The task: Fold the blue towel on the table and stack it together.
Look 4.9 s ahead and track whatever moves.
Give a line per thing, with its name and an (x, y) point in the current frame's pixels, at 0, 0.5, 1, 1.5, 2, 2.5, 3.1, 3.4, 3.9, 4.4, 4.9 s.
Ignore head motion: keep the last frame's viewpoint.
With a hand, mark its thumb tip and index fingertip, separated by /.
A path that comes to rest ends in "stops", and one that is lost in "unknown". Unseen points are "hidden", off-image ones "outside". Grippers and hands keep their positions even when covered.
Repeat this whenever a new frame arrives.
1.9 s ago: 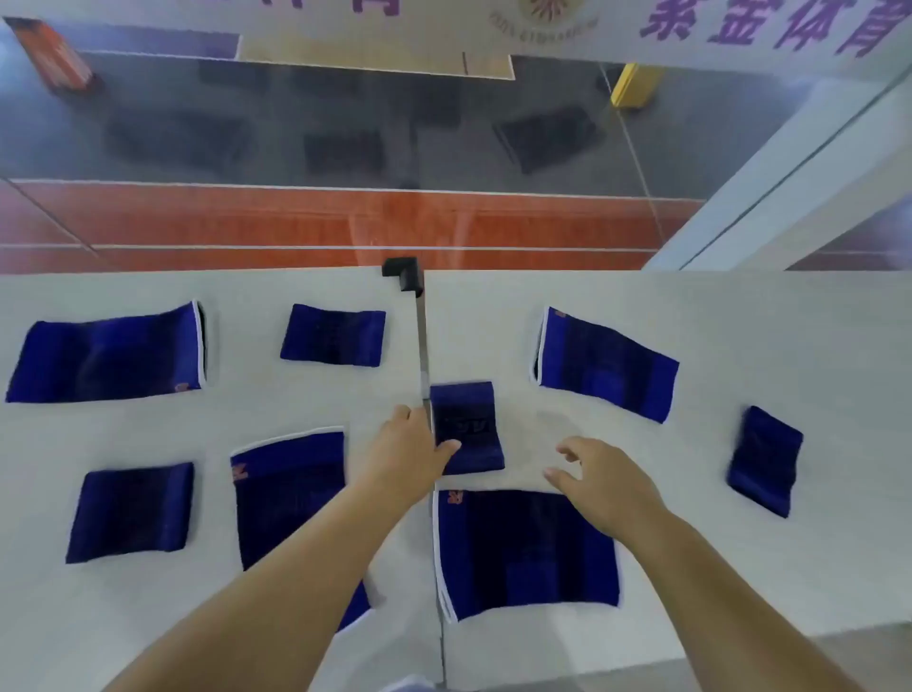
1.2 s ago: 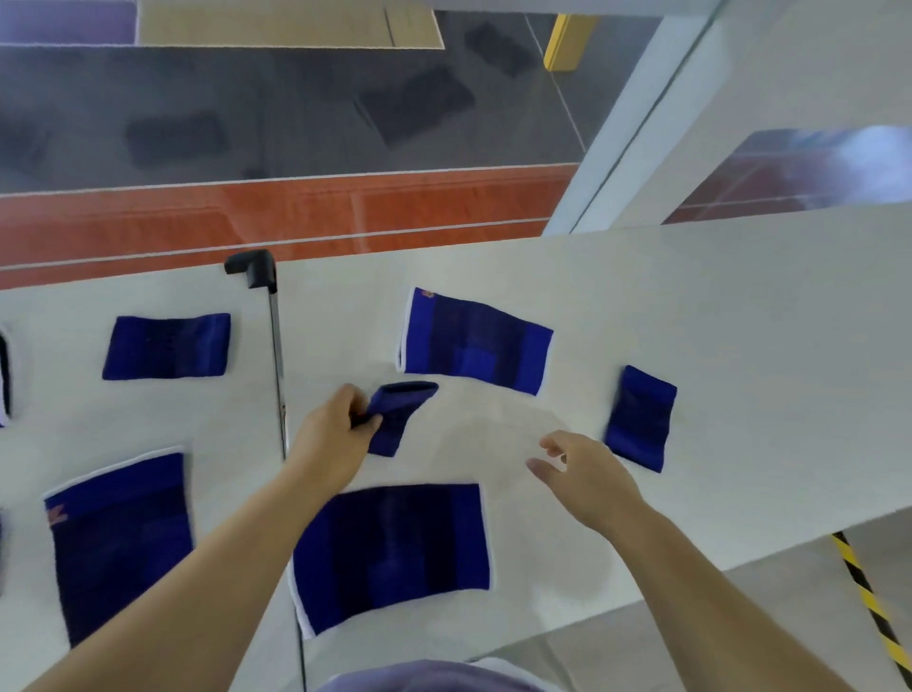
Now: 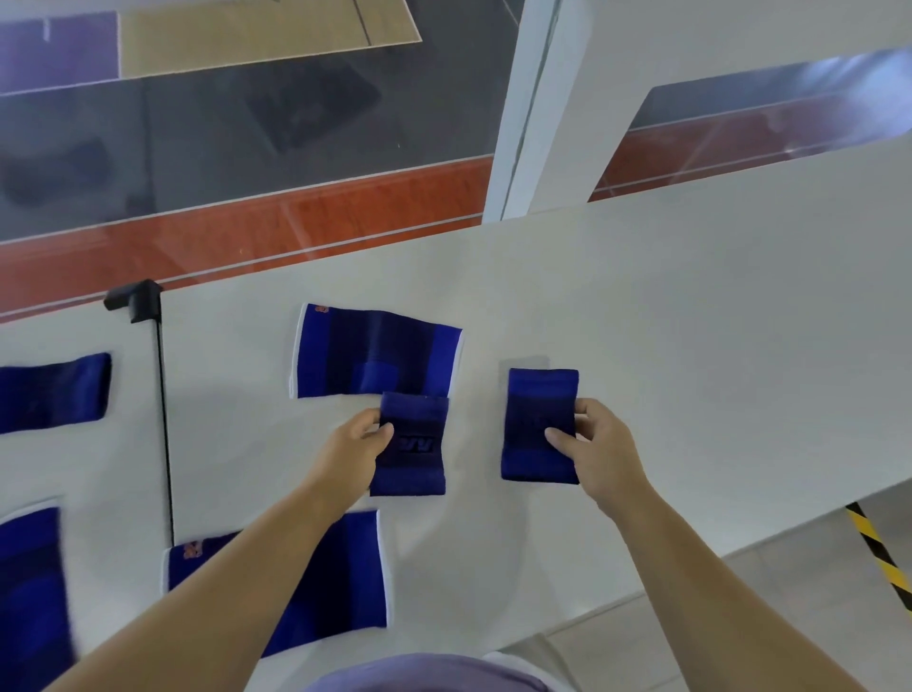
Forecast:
small dark blue towel: (410, 444) (399, 446) (317, 460) (103, 550) outside outside outside outside outside outside outside
small dark blue towel: (540, 425) (462, 431) (458, 463) (458, 440) stops
left hand: (389, 426)/(407, 421) (375, 426)/(401, 419) (276, 443)/(300, 438) outside/(20, 545) outside outside outside outside outside outside outside
right hand: (551, 429)/(552, 411) (470, 435)/(469, 415) (449, 438)/(466, 401) (161, 527)/(182, 481) outside outside outside outside outside outside outside

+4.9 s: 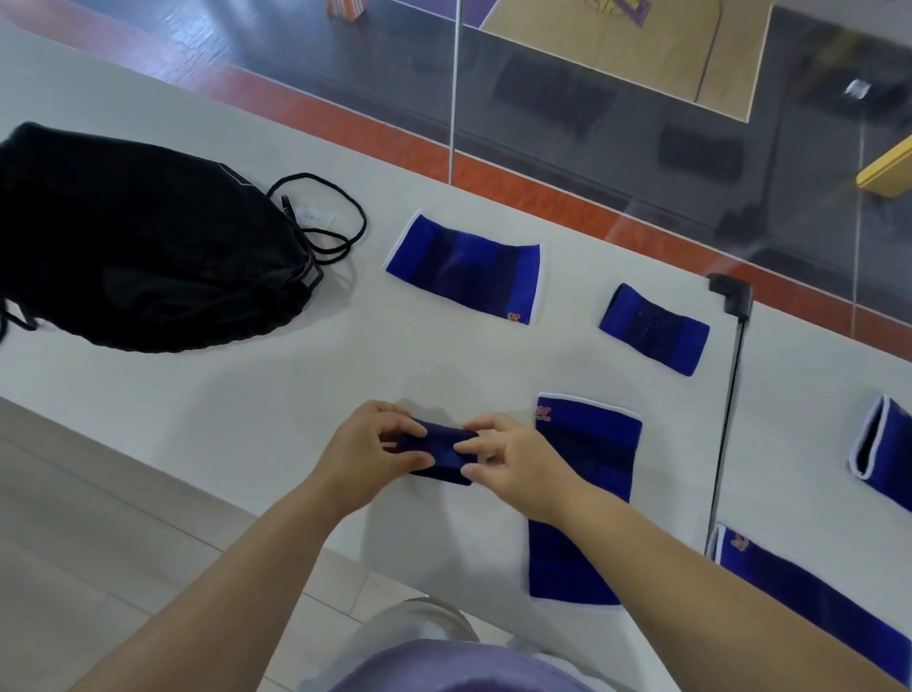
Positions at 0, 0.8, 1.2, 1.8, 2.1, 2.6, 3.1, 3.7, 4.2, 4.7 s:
small dark blue towel: (439, 451) (416, 417) (405, 407) stops
small dark blue towel: outside outside outside outside outside outside outside outside outside (904, 581)
small dark blue towel: (442, 451) (418, 418) (405, 407) stops
small dark blue towel: (654, 330) (654, 330) (654, 330) (664, 331) (673, 348) (840, 416) outside (904, 579) (893, 565) (895, 572)
left hand: (428, 457)/(427, 437) (392, 463)/(417, 445) (501, 403)/(486, 398) (665, 336)/(612, 302) (662, 348)/(632, 320) (827, 404)/(851, 396) outside (891, 547)/outside (911, 520)/outside (899, 564)/(911, 546)
right hand: (462, 464)/(453, 442) (545, 442)/(542, 430) (609, 454)/(602, 437) (822, 481)/(813, 454) (843, 494)/(831, 468) outside/(903, 549) outside outside outside outside

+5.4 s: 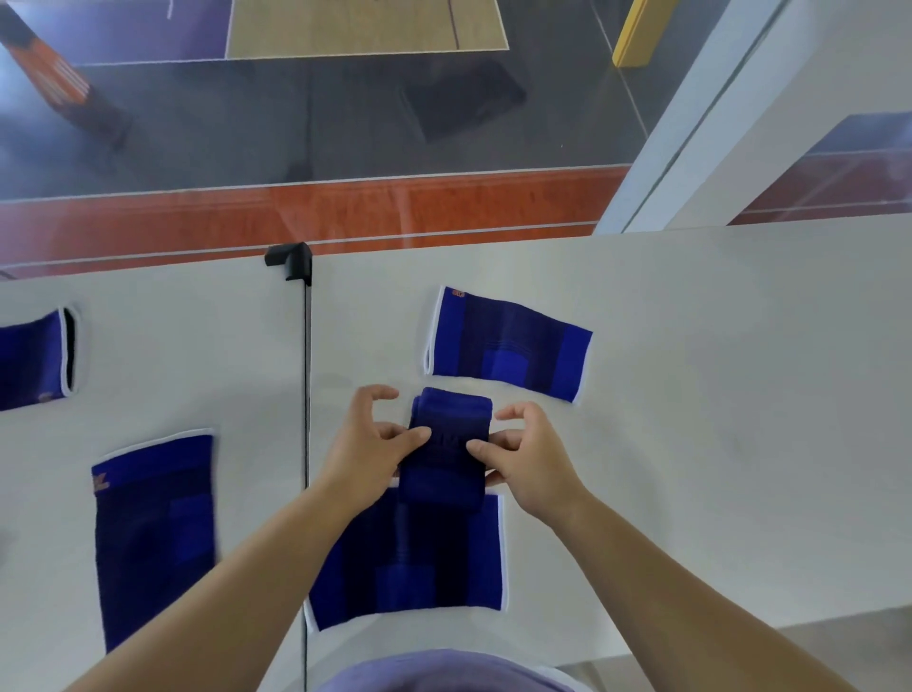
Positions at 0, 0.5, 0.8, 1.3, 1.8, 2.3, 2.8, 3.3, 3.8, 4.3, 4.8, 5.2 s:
small dark blue towel: (447, 448) (416, 436) (363, 452) (74, 569) outside outside outside stops
small dark blue towel: (445, 445) (416, 436) (363, 452) (66, 572) outside outside outside stops
large blue towel with white trim: (155, 535) (155, 535) (155, 535) (155, 535) (155, 535) (155, 535) (155, 535) (230, 540) (294, 520) (275, 551) (278, 548) (298, 538)
large blue towel with white trim: (408, 556) (408, 556) (408, 556) (408, 556) (408, 556) (408, 556) (408, 556) (395, 549) (455, 506) (298, 515) (326, 507) (316, 525)
left hand: (425, 427)/(407, 394) (397, 446)/(403, 411) (339, 453)/(336, 428) (41, 565)/(38, 543) outside outside (33, 568)/(42, 547) (190, 552)/(173, 492) (257, 525)/(243, 507) (235, 525)/(244, 526) (249, 531)/(254, 521) (242, 530)/(252, 524)
right hand: (471, 441)/(490, 415) (434, 444)/(435, 418) (378, 433)/(376, 435) (162, 504)/(181, 487) (9, 570)/(32, 549) (41, 543)/(66, 520) (194, 544)/(217, 520) (399, 549)/(415, 473) (470, 479)/(479, 478) (300, 518)/(312, 490) (361, 495)/(363, 486) (348, 534)/(352, 531)

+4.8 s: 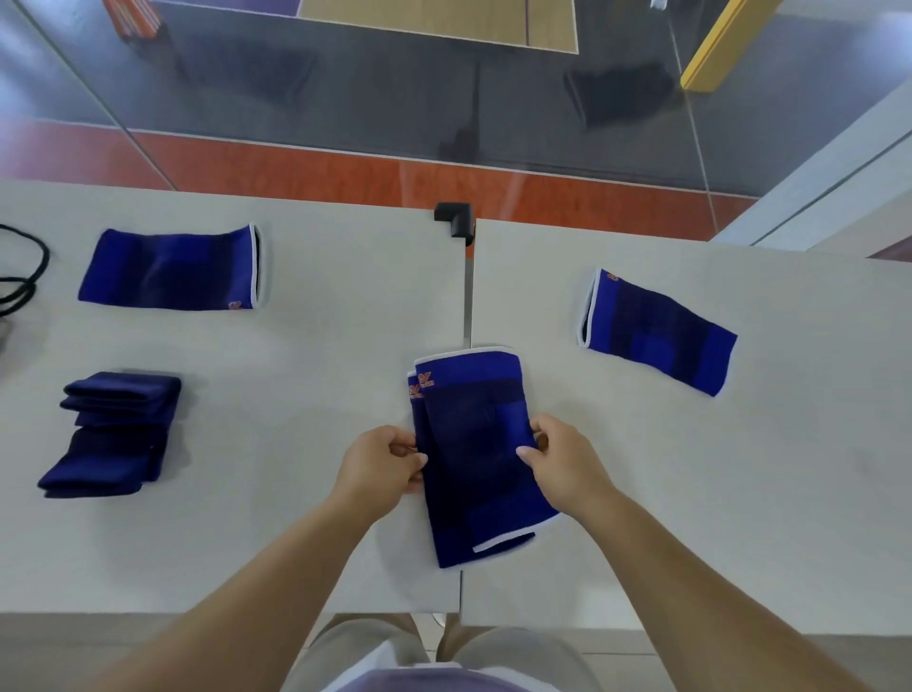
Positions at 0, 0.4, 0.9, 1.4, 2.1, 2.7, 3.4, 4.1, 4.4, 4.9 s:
large blue towel with white trim: (445, 478) (467, 472) (472, 473) (472, 462) (433, 410) (366, 446) (283, 444) (232, 420) stops
large blue towel with white trim: (484, 449) (481, 464) (475, 472) (472, 462) (432, 411) (365, 443) (282, 441) (232, 417) stops
medium blue towel with white trim: (170, 268) (170, 268) (170, 268) (170, 268) (170, 268) (170, 268) (170, 268) (170, 268) (170, 268) (205, 276)
left hand: (417, 458)/(422, 450) (412, 456)/(424, 451) (429, 460)/(428, 452) (424, 448)/(416, 421) (386, 416)/(401, 387) (336, 451)/(316, 390) (277, 465)/(295, 420) (207, 322)/(223, 314) (180, 267)/(184, 226) (221, 279)/(207, 241)
right hand: (522, 444)/(520, 437) (510, 477)/(513, 475) (502, 480)/(512, 448) (503, 464)/(512, 450) (457, 424)/(457, 386) (390, 428)/(405, 422) (337, 422)/(350, 413) (315, 384)/(334, 375) (312, 325)/(334, 309) (371, 354)/(391, 340)

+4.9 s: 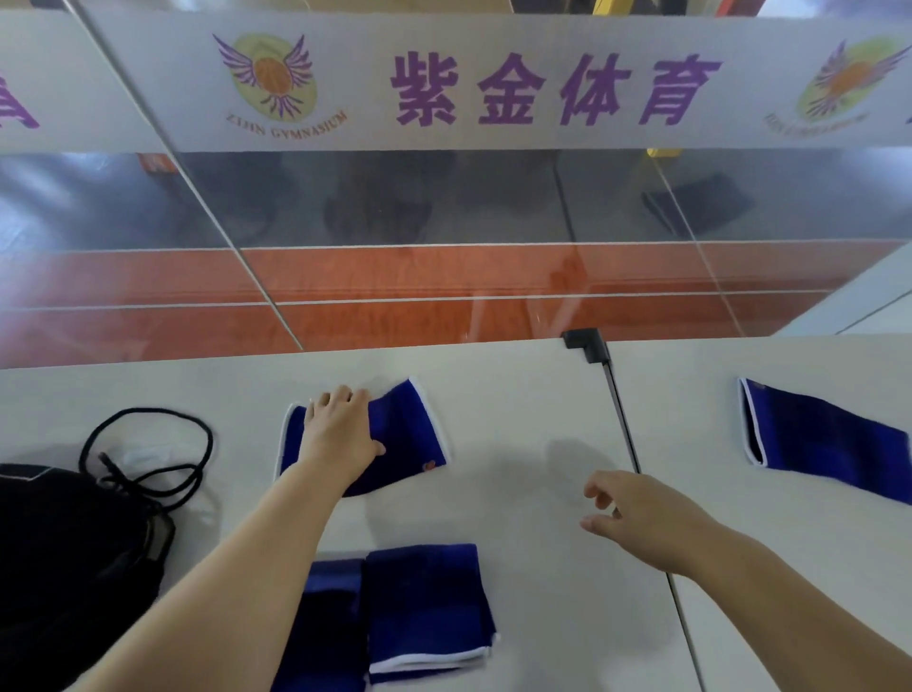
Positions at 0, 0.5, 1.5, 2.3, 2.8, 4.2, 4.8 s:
medium blue towel with white trim: (368, 439) (582, 435) (761, 558) (778, 563) (781, 566) (787, 562) (851, 537)
medium blue towel with white trim: (829, 438) (829, 438) (809, 437) (901, 515) (767, 561) (762, 558) (814, 527)
left hand: (385, 441)/(364, 403) (585, 412)/(577, 418) (752, 566)/(719, 523) (742, 545)/(748, 561) (728, 539)/(739, 549) (783, 576)/(761, 550) (830, 564)/(796, 506)
right hand: (576, 516)/(581, 492) (705, 537)/(703, 512) (821, 444)/(817, 385) outside (786, 533)/(777, 506) (797, 533)/(799, 531) (878, 538)/(851, 486)

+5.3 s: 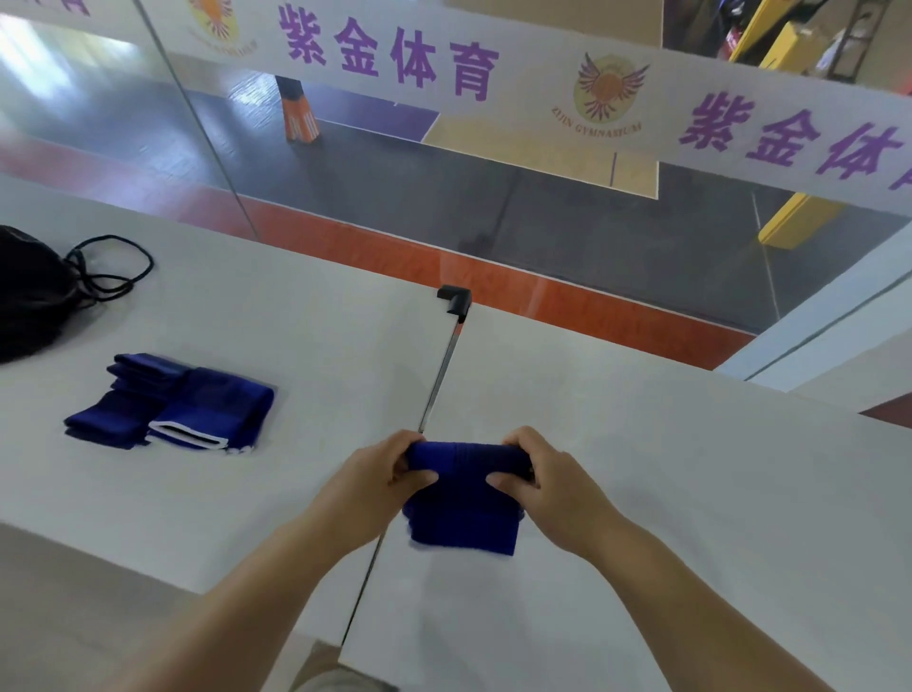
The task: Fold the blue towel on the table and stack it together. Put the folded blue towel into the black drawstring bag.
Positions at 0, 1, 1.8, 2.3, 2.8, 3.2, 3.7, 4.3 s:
large blue towel with white trim: (214, 410) (228, 410) (231, 463) (266, 457) (263, 464) (265, 428) (68, 386) outside
large blue towel with white trim: (214, 407) (229, 407) (230, 463) (266, 457) (263, 464) (265, 428) (68, 386) outside
medium blue towel with white trim: (465, 494) (250, 449) (241, 410) (256, 436) (249, 450) (235, 433) (2, 396) outside
medium blue towel with white trim: (465, 494) (250, 449) (241, 410) (256, 436) (249, 450) (235, 433) (2, 396) outside
left hand: (428, 471)/(432, 463) (181, 432)/(199, 424) (207, 397)/(224, 409) (235, 432)/(217, 423) (227, 440)/(220, 430) (159, 464)/(179, 438) outside outside
right hand: (492, 470)/(499, 464) (275, 421)/(273, 410) (267, 396)/(275, 382) (286, 431)/(307, 418) (268, 449)/(288, 435) (258, 417)/(255, 394) (11, 369)/(2, 337) outside

